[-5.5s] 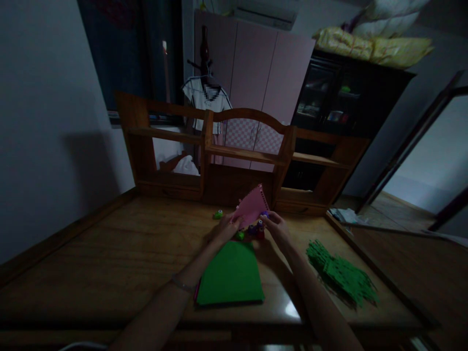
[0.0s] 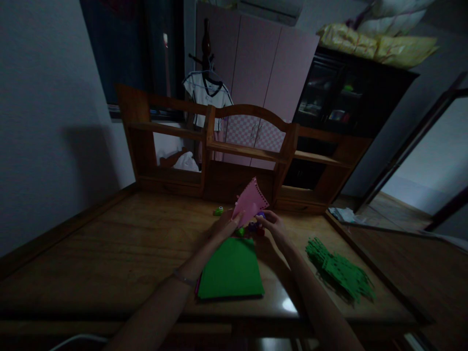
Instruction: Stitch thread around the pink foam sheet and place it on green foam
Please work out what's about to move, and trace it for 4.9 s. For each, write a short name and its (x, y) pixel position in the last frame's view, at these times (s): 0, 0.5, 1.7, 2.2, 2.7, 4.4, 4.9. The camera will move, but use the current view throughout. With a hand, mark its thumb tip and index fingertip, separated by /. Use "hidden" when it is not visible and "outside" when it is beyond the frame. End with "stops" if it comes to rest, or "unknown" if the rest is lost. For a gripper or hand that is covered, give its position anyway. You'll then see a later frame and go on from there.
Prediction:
pink foam sheet with punched border: (251, 202) (250, 201) (250, 199) (251, 200) (251, 200) hidden (239, 197)
small purple craft punch: (262, 214) (268, 211) (255, 227) (255, 227) hidden (262, 215) (263, 216)
right hand: (260, 218)/(259, 215) (274, 208)/(265, 214) (253, 222)/(255, 228) (257, 218)/(256, 231) unknown

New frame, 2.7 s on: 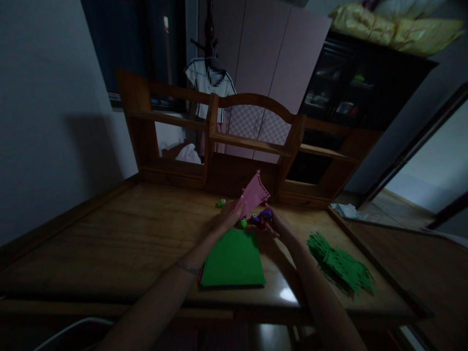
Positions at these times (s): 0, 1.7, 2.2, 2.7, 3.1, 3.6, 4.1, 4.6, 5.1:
pink foam sheet with punched border: (254, 193) hidden (243, 190) (253, 195) (257, 195) stops
small purple craft punch: hidden (265, 208) (266, 209) (272, 209) (277, 210) stops

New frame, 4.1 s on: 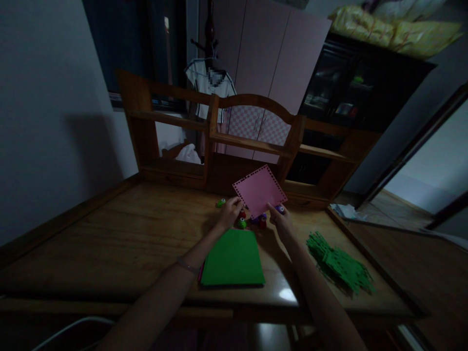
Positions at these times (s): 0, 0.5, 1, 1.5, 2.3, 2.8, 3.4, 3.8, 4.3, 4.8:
left hand: (243, 203)/(245, 204) (242, 203)/(244, 198) (242, 203)/(243, 200) (242, 202)/(243, 200) (239, 201)/(241, 204) (239, 200)/(241, 205) (235, 199)/(238, 208) (235, 198)/(237, 204) (233, 197)/(236, 199) (230, 196)/(231, 198)

